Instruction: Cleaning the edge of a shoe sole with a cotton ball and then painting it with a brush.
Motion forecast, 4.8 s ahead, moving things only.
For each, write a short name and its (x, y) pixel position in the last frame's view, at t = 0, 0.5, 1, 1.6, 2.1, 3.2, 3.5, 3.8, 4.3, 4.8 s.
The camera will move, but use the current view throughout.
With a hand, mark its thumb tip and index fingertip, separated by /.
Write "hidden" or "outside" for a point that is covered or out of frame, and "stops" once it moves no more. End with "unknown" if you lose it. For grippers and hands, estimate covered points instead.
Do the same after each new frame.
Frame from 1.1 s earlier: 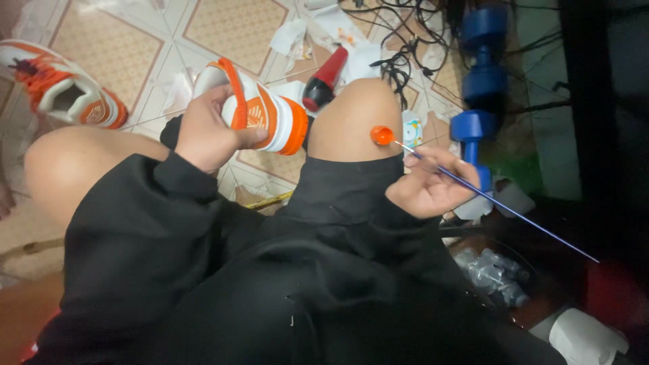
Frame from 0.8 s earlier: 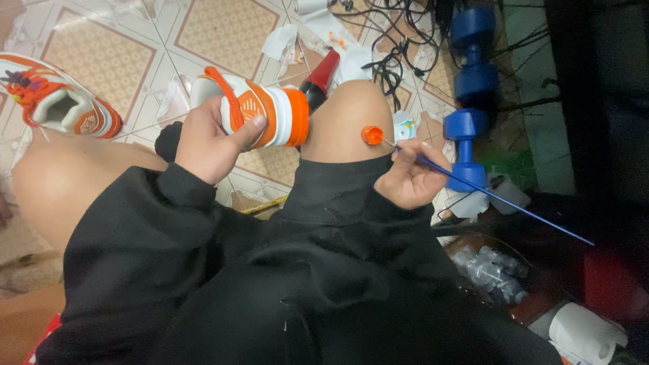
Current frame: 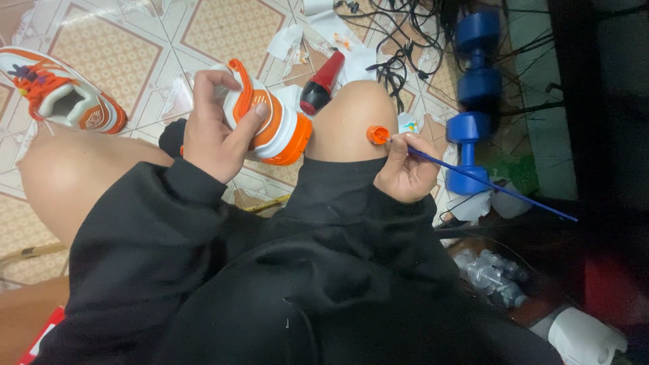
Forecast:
blue-handled paintbrush: (477, 178) (424, 196) (391, 186) (388, 190) (387, 197) (380, 196) (384, 195) (380, 197) (371, 200) (386, 198)
left hand: (262, 110)/(237, 90) (266, 94)/(240, 78) (272, 96)/(248, 79) (272, 98)/(247, 80) (276, 101)/(247, 82) (274, 96)/(248, 81) (273, 97)/(246, 82) (272, 95)/(245, 82) stops
right hand: (396, 141)/(410, 138) (376, 174)/(392, 171) (327, 160)/(344, 159) (316, 162)/(330, 160) (318, 169)/(331, 167) (314, 168)/(329, 165) (313, 167)/(329, 166) (311, 168)/(326, 168) (313, 166)/(324, 167) (321, 155)/(334, 158)

